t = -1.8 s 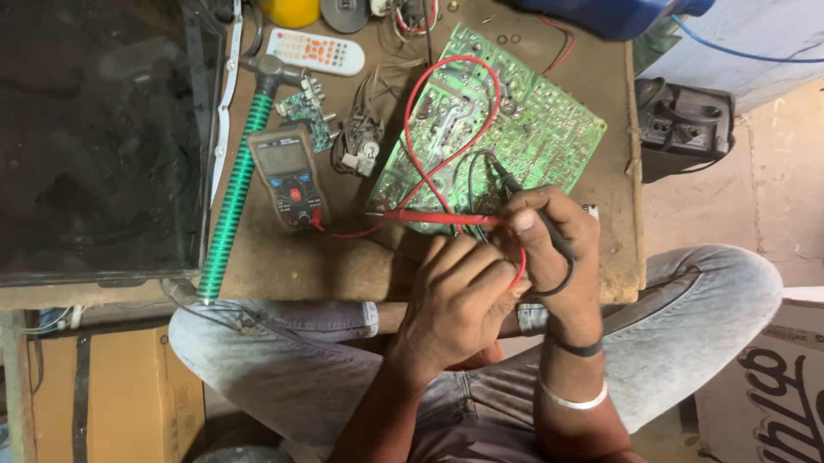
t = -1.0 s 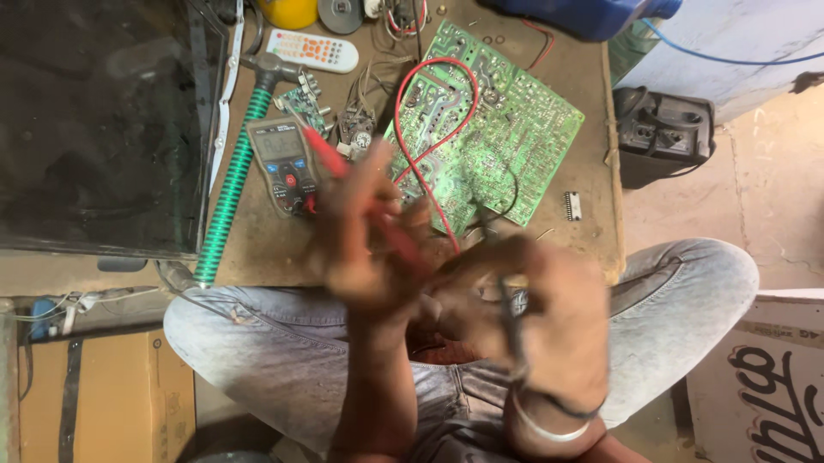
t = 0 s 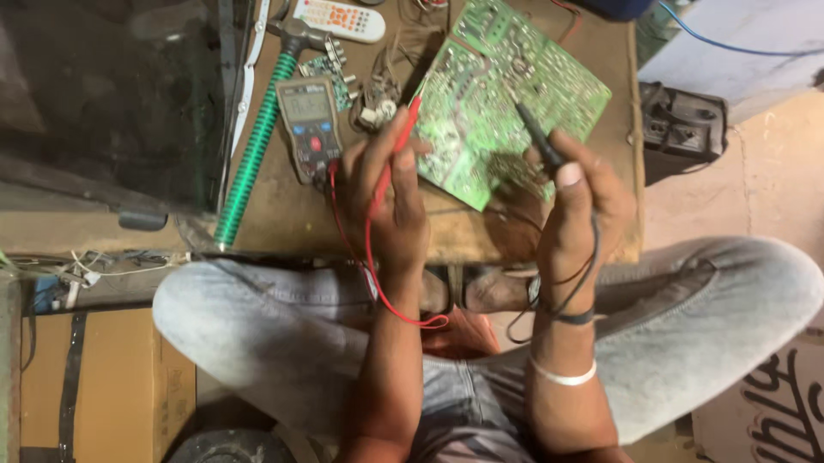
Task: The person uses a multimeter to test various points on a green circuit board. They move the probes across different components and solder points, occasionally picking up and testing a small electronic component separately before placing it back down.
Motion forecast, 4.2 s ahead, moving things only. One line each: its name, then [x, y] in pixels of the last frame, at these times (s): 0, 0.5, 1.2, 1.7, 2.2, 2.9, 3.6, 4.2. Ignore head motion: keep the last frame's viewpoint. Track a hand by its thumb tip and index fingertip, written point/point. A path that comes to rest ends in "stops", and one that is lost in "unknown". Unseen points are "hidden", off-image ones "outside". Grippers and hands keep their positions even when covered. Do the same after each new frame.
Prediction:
red multimeter probe: [397, 148] [417, 178] [399, 217] [393, 222] [389, 230] stops
black multimeter probe: [546, 149] [503, 191] [479, 218] [479, 226] [475, 231] [477, 230] [477, 219] [505, 224]
left hand: [407, 154]/[401, 122] [417, 182]/[425, 158] [393, 232]/[402, 205] [389, 228]/[400, 203] [390, 228]/[397, 203] stops
right hand: [568, 165]/[562, 133] [492, 190]/[501, 162] [476, 233]/[482, 203] [473, 237]/[477, 204] [469, 242]/[472, 209] [472, 243]/[474, 207] [465, 231]/[474, 195] [490, 239]/[517, 222]

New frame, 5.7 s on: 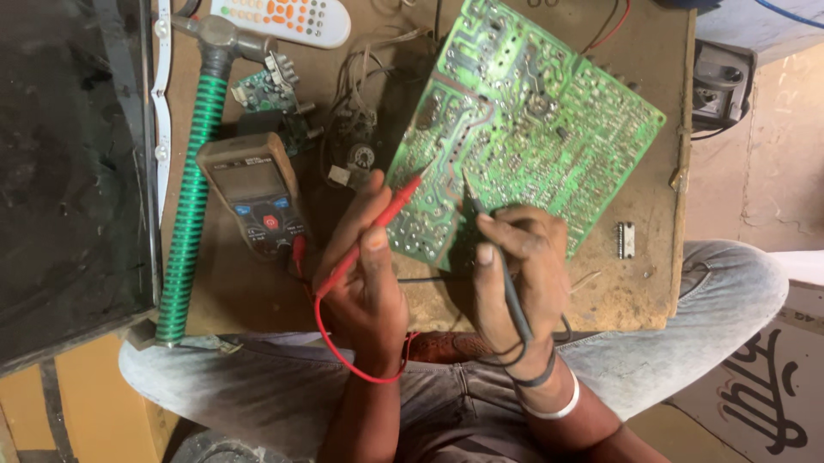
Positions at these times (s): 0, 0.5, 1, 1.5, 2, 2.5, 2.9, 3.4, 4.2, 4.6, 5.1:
red multimeter probe: [371, 231] [368, 224] [367, 222] [370, 213] [372, 207] [370, 205] [370, 206] [370, 211] [396, 233] [403, 225] [402, 225]
black multimeter probe: [502, 268] [515, 271] [542, 272] [508, 291] [502, 277] [503, 281] [500, 272] [497, 264] [485, 267] [495, 242] [486, 236]
left hand: [373, 231]/[377, 195] [377, 212]/[380, 177] [380, 214]/[379, 180] [377, 209]/[377, 173] [377, 207]/[381, 173] [375, 207]/[382, 175] [377, 207]/[381, 175] [377, 213]/[383, 180] [407, 229]/[408, 191] [421, 219]/[410, 178] [421, 216]/[414, 183]
right hand: [484, 243]/[487, 222] [492, 231]/[485, 210] [524, 250]/[516, 211] [481, 257]/[489, 225] [475, 246]/[477, 221] [477, 245]/[477, 223] [479, 241]/[480, 219] [477, 247]/[496, 230] [462, 250]/[476, 239] [479, 246]/[493, 203] [471, 240]/[477, 198]

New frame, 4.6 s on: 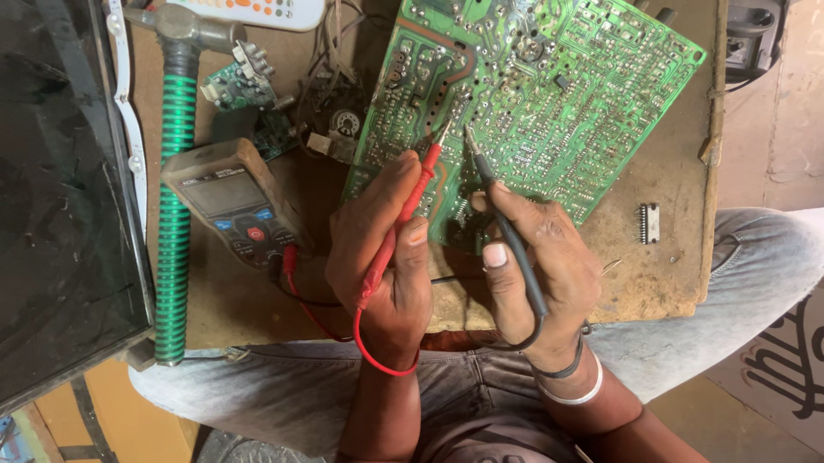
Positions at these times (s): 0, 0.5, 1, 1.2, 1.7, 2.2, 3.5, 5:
black multimeter probe: [509, 231] [497, 226] [494, 224] [493, 225] [499, 221] [502, 216] [518, 231] [543, 211]
right hand: [490, 238]/[504, 186] [480, 231]/[484, 183] [479, 230]/[481, 182] [476, 231]/[481, 182] [480, 227]/[487, 181] [486, 222]/[497, 180] [495, 225]/[500, 189] [499, 275]/[556, 157]

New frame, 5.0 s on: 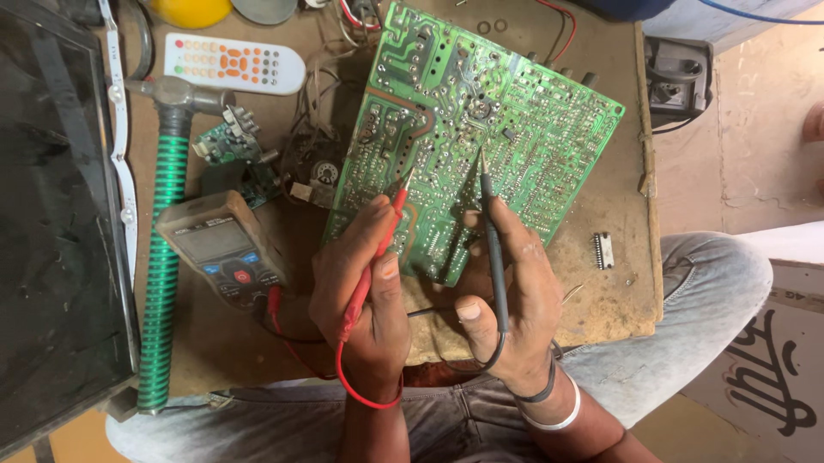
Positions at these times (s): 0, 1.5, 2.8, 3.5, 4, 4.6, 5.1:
red multimeter probe: [377, 257] [376, 262] [344, 245] [291, 209] [298, 210] [294, 214] [325, 230]
black multimeter probe: [494, 248] [510, 246] [528, 266] [526, 263] [530, 292] [497, 308] [508, 318]
left hand: [389, 249]/[380, 211] [391, 252]/[387, 212] [342, 252]/[339, 216] [287, 217]/[288, 188] [291, 231]/[287, 197] [287, 232]/[283, 192] [319, 243]/[323, 209]
right hand: [459, 305]/[504, 202] [497, 255]/[513, 196] [507, 278]/[529, 214] [504, 275]/[529, 208] [513, 287]/[522, 239] [479, 302]/[474, 272] [491, 315]/[480, 289]

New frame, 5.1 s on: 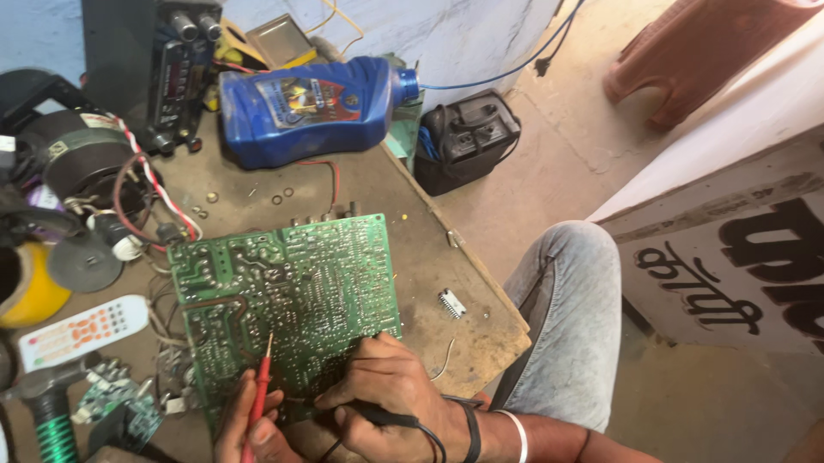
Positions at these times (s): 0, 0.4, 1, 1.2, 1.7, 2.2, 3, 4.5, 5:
red multimeter probe: [256, 409] [254, 438] [247, 452] [246, 451] [245, 452] [250, 453] [255, 442] [258, 462] [265, 455]
black multimeter probe: [367, 412] [395, 409] [339, 388] [337, 387] [344, 393] [331, 395] [256, 430] outside [282, 455]
small multi-pin IC chip: [452, 304] [452, 304] [452, 304] [452, 304] [452, 304] [452, 304] [452, 304] [330, 384] [339, 383]
left hand: [256, 424]/[246, 391] [258, 429]/[239, 398] [253, 435]/[242, 405] [255, 430]/[240, 403] [253, 433]/[242, 404] [255, 434]/[245, 407] [264, 442]/[257, 418] [296, 427]/[279, 425] [301, 427]/[280, 420]
right hand: [351, 419]/[330, 404] [361, 398]/[363, 377] [325, 398]/[324, 368] [325, 402]/[321, 369] [335, 400]/[326, 363] [316, 410]/[312, 361] [335, 427]/[311, 420] [324, 406]/[313, 383] [331, 395]/[316, 380]

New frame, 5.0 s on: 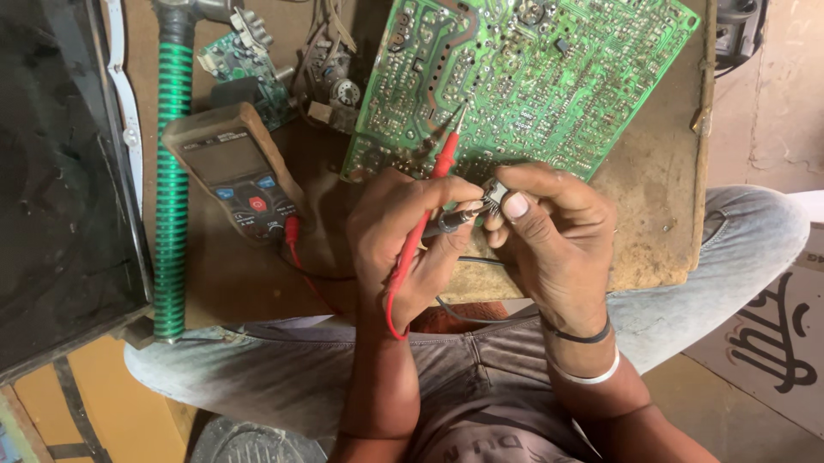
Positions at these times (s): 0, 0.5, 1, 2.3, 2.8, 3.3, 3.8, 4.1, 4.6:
red multimeter probe: [421, 212] [423, 214] [425, 218] [397, 199] [381, 206] [387, 201] [392, 203] stops
black multimeter probe: [440, 225] [442, 227] [446, 228] [410, 209] [400, 203] [409, 198] [416, 197] stops
small multi-pin IC chip: [494, 195] [505, 206] [505, 208] [514, 213] [508, 198] [505, 187] [497, 184] stops
left hand: [472, 212]/[469, 188] [478, 218]/[471, 195] [479, 216]/[471, 194] [445, 208]/[430, 171] [414, 217]/[407, 186] [421, 214]/[405, 183] [432, 208]/[416, 183] stops
right hand: [512, 201]/[509, 175] [485, 221]/[504, 183] [484, 217]/[508, 182] [501, 217]/[516, 197] [508, 205]/[520, 186] [507, 202]/[521, 179] [503, 202]/[516, 181] stops

